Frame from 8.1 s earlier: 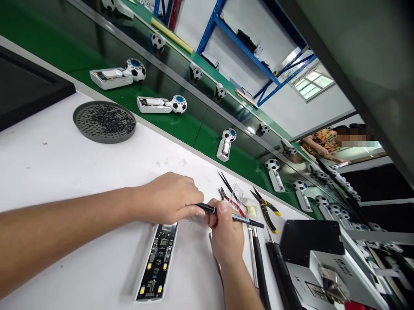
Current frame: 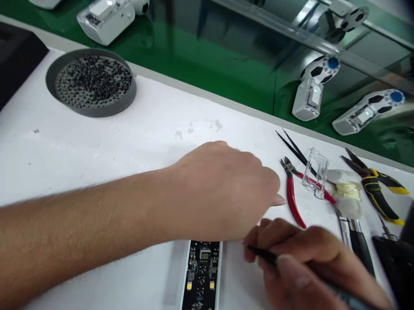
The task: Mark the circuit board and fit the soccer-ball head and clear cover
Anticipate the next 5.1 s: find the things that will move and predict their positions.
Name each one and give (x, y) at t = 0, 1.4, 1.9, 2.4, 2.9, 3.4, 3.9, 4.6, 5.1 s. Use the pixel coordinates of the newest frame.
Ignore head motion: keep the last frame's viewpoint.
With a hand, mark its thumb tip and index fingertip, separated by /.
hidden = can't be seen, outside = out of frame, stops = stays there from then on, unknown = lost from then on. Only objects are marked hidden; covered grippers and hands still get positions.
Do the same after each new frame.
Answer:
black marker pen: hidden hidden (357, 296) hidden hidden (355, 309) outside outside outside
black pen cap: hidden hidden hidden (235, 213) (227, 218) (220, 222) (238, 224) stops
soccer-ball-headed device with exposed circuit board: (203, 263) (197, 260) (199, 259) outside outside (207, 301) (208, 289) (208, 284) (206, 284)
left hand: (260, 201)/(241, 203) (268, 201)/(240, 205) (279, 199)/(245, 200) (287, 238)/(246, 221) unknown

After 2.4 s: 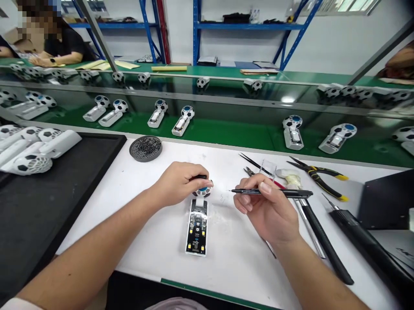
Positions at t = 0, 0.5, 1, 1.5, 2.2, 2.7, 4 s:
black marker pen: (272, 193) (254, 196) (247, 206) (248, 216) (245, 216) (244, 216) (235, 217)
black pen cap: (199, 177) (199, 182) (199, 187) (208, 190) stops
left hand: (212, 179)/(207, 184) (196, 191)/(197, 198) (201, 188)/(203, 190) (208, 191)/(209, 193) stops
right hand: (259, 184)/(250, 191) (249, 191)/(240, 194) (234, 196)/(237, 206) (227, 207)/(231, 218) (226, 207)/(229, 217) (224, 209)/(227, 218) (222, 209)/(222, 218)

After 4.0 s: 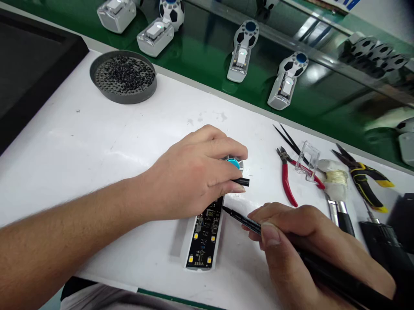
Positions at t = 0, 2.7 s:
left hand: (244, 184)/(236, 183) (268, 205)/(220, 149)

